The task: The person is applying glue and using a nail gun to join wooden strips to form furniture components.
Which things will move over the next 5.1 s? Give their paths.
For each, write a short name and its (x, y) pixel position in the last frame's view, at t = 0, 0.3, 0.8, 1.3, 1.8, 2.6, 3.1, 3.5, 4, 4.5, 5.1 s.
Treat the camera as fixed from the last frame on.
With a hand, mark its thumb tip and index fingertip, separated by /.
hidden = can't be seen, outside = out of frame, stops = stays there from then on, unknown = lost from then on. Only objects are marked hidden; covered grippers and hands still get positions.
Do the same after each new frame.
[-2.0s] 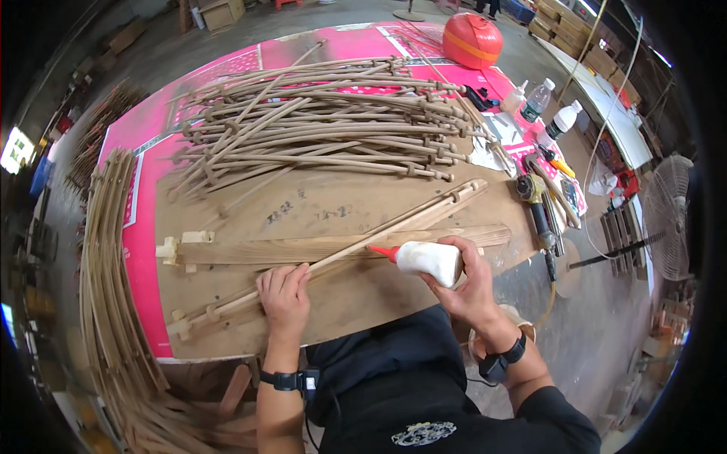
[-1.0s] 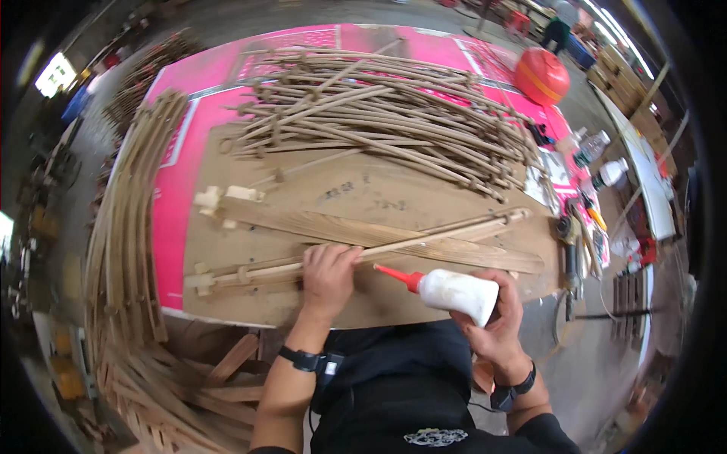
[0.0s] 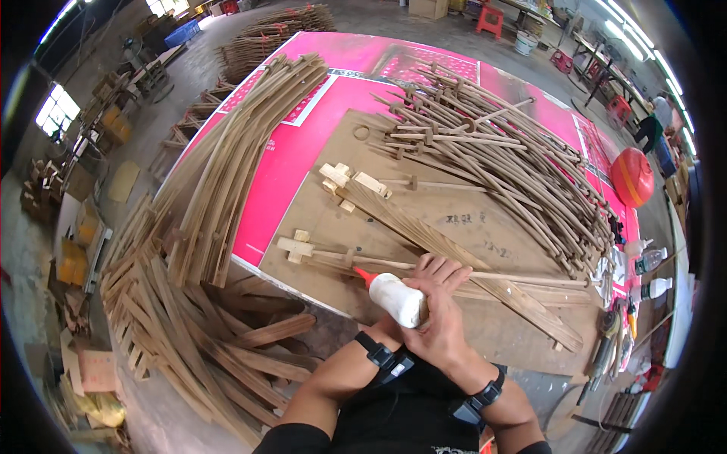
white glue bottle with red nozzle: (394, 297) (393, 294) (388, 297) (385, 295) (546, 306) (548, 365) (509, 339) stops
yellow pneumatic nail gun: (605, 334) (605, 334) (605, 334) (605, 334) (605, 334) (605, 334) (605, 334) (605, 334) (605, 334) (605, 332) (581, 301)
wooden dowel with knob and disc: (460, 274) (461, 274) (461, 276) (460, 276) (454, 279) (475, 285) (478, 279) (474, 283) stops
left hand: (460, 290)/(467, 272) (461, 291)/(469, 271) (457, 288)/(466, 271) (457, 289)/(465, 271) (456, 288)/(464, 279) (435, 281)/(441, 274) (431, 276)/(437, 270) (434, 280)/(441, 274) (440, 283)/(445, 276) (443, 286)/(447, 280) (445, 288)/(450, 280)
right hand: (400, 321)/(411, 284) (399, 319)/(409, 283) (399, 315)/(406, 284) (394, 315)/(403, 286) (548, 328)/(534, 295) (519, 383)/(519, 349) (479, 337)/(501, 322) (475, 336)/(499, 318) (569, 349)/(596, 332) (595, 347)/(611, 335) (570, 323)/(578, 297)

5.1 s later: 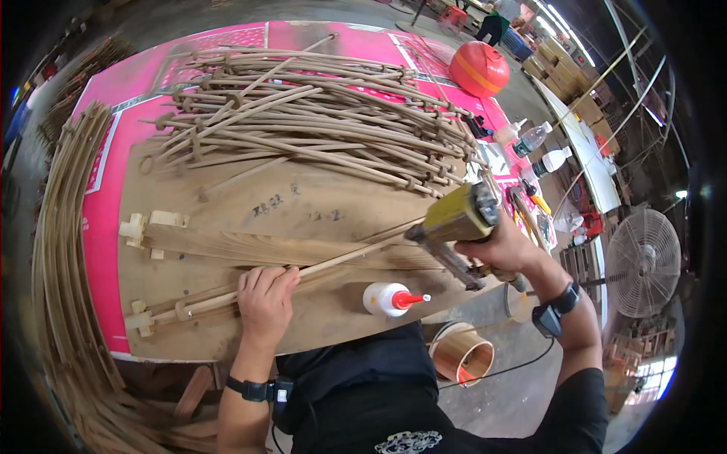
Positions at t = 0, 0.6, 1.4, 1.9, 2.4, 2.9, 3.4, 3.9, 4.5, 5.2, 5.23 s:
yellow pneumatic nail gun: (461, 221) (420, 233) (404, 236) (387, 240) (411, 230) (503, 222) (497, 228) (504, 238) stops
wooden dowel with knob and disc: (324, 266) (312, 271) (315, 270) (314, 269) (313, 269) (331, 257) (347, 255) (337, 257) (339, 253) (332, 261) (332, 261)
wooden dowel with knob and disc: (464, 125) (464, 125) (464, 125) (464, 125) (464, 125) (464, 125) (464, 125) (461, 114) (505, 99) (74, 285) (58, 281)
left hand: (295, 282)/(294, 273) (302, 282)/(300, 272) (304, 282)/(301, 271) (302, 280)/(299, 271) (302, 282)/(299, 273) (291, 278)/(291, 271) (277, 282)/(275, 271) (269, 283)/(267, 269) (258, 271)/(250, 254) unknown
right hand: (459, 251)/(456, 218) (424, 261)/(417, 238) (412, 263)/(405, 242) (399, 266)/(391, 247) (415, 262)/(411, 243) (508, 250)/(515, 220) (495, 233)/(501, 227) (478, 188)/(479, 186) (527, 199)/(523, 196) (387, 332)/(418, 287) (384, 328)/(415, 283)

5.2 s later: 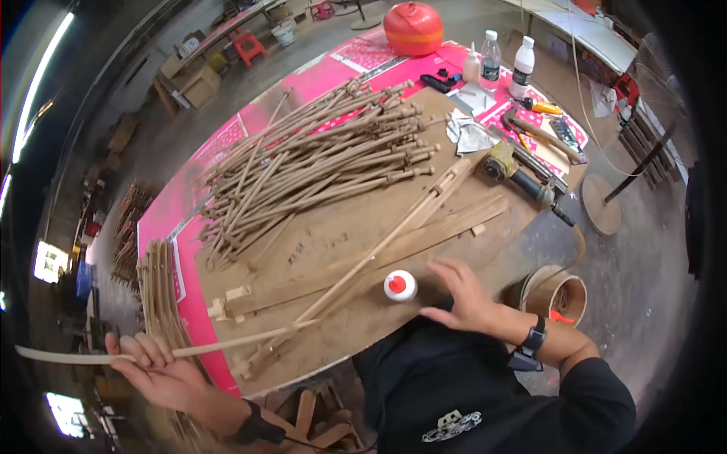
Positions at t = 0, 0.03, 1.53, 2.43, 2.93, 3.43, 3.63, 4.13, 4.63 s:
white glue bottle with red nozzle: (400, 286) (400, 286) (405, 292) (421, 288) (419, 289) (403, 295) (401, 294) (467, 291) (526, 260)
wooden dowel with knob and disc: (182, 353) (170, 354) (351, 275) (310, 286) (313, 285) (340, 279) (366, 271) (363, 265) (364, 263)
left hand: (117, 355)/(115, 327) (116, 354)/(114, 327) (348, 284)/(345, 277) (360, 283)/(356, 272) (354, 284)/(353, 276) (339, 291)/(336, 278) (339, 290)/(336, 274) (335, 280)/(333, 273) (334, 279)/(333, 269)
right hand: (423, 316)/(428, 268) (422, 313)/(428, 265) (406, 308)/(407, 275) (426, 304)/(428, 272) (424, 306)/(425, 274) (403, 317)/(405, 277) (401, 314)/(401, 277) (458, 319)/(471, 281) (525, 282)/(540, 251)

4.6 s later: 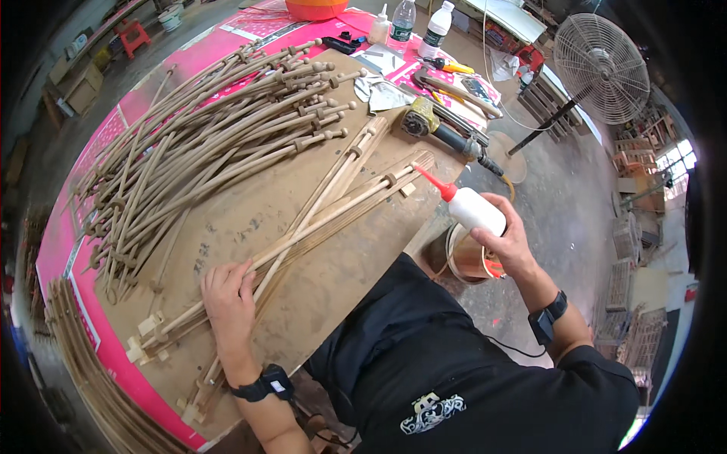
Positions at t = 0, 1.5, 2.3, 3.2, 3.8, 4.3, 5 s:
white glue bottle with red nozzle: (473, 210) (452, 190) (449, 182) (379, 238) (364, 237) (354, 244) (196, 326)
wooden dowel with knob and disc: (282, 247) (280, 246) (280, 246) (268, 255) (262, 259) (251, 267) (248, 262)
left hand: (252, 275)/(248, 264) (248, 274)/(245, 264) (252, 274)/(248, 264) (255, 272)/(251, 262) (259, 270)/(255, 261) (260, 269)/(258, 261) (273, 266)/(257, 244)
right hand: (471, 233)/(477, 200) (448, 205)/(465, 171) (448, 193)/(462, 165) (384, 259)/(396, 212) (366, 254)/(379, 210) (364, 266)/(371, 212) (220, 334)/(192, 300)

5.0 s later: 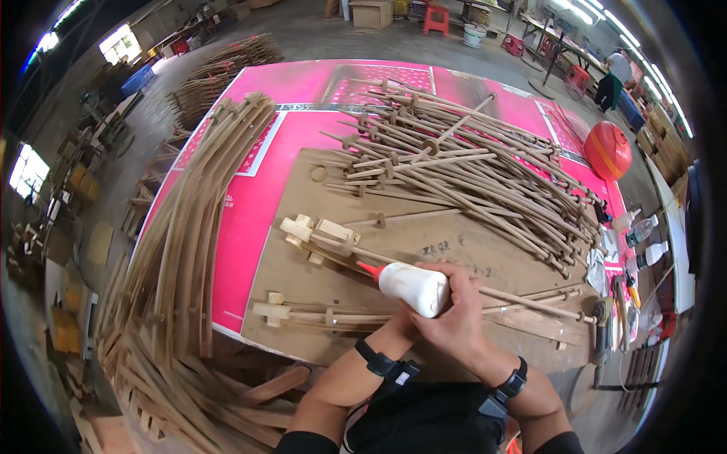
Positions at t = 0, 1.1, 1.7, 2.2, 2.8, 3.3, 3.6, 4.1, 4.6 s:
white glue bottle with red nozzle: (410, 287) (395, 282) (603, 330) (591, 377) (507, 362) (489, 357) stops
yellow pneumatic nail gun: (602, 321) (602, 321) (602, 321) (602, 321) (602, 321) (602, 321) (598, 315) (605, 313) (561, 314)
wooden dowel with knob and disc: (454, 284) (466, 286) (457, 292) (474, 298) (466, 296) stops
left hand: (466, 305)/(474, 282) (470, 299)/(478, 281) (463, 302)/(470, 295) (448, 296)/(456, 288) (450, 297)/(455, 290) (453, 300)/(459, 293) stops
right hand: (404, 307)/(426, 269) (397, 296)/(418, 264) (611, 343)/(598, 325) (580, 391)/(579, 363) (473, 368)/(499, 345) (516, 377)/(535, 345) (587, 336)/(609, 314) (597, 331)/(607, 318) (550, 340)/(558, 312)

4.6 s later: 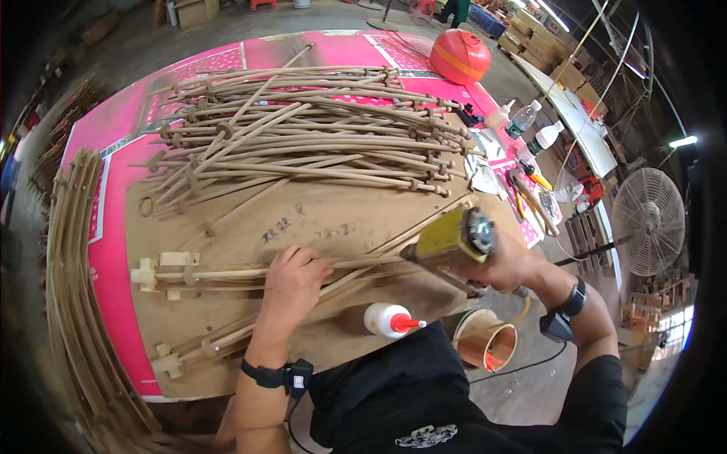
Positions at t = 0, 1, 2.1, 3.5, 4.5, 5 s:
white glue bottle with red nozzle: (389, 320) (389, 320) (389, 320) (389, 320) (389, 293) (388, 291)
yellow pneumatic nail gun: (454, 242) (427, 249) (502, 220) (514, 219) stops
wooden dowel with knob and disc: (337, 284) (337, 284) (337, 284) (409, 163) (214, 197) (48, 289)
wooden dowel with knob and disc: (335, 266) (329, 266) (332, 263) (423, 189) (234, 243) (63, 268)
flat wooden slat: (341, 293) (341, 293) (341, 293) (446, 152) (246, 158) (41, 259)
flat wooden slat: (338, 272) (338, 272) (338, 272) (462, 191) (272, 202) (71, 245)
left hand: (327, 273)/(328, 265) (330, 270)/(332, 262) (331, 271)/(332, 264) (330, 292)/(322, 225) (274, 421)/(198, 387) (118, 425)/(67, 409)
right hand: (455, 272)/(451, 240) (430, 284)/(423, 255) (495, 248)/(496, 229) (431, 307)/(438, 286) (372, 315)/(371, 280) (378, 307)/(382, 274)

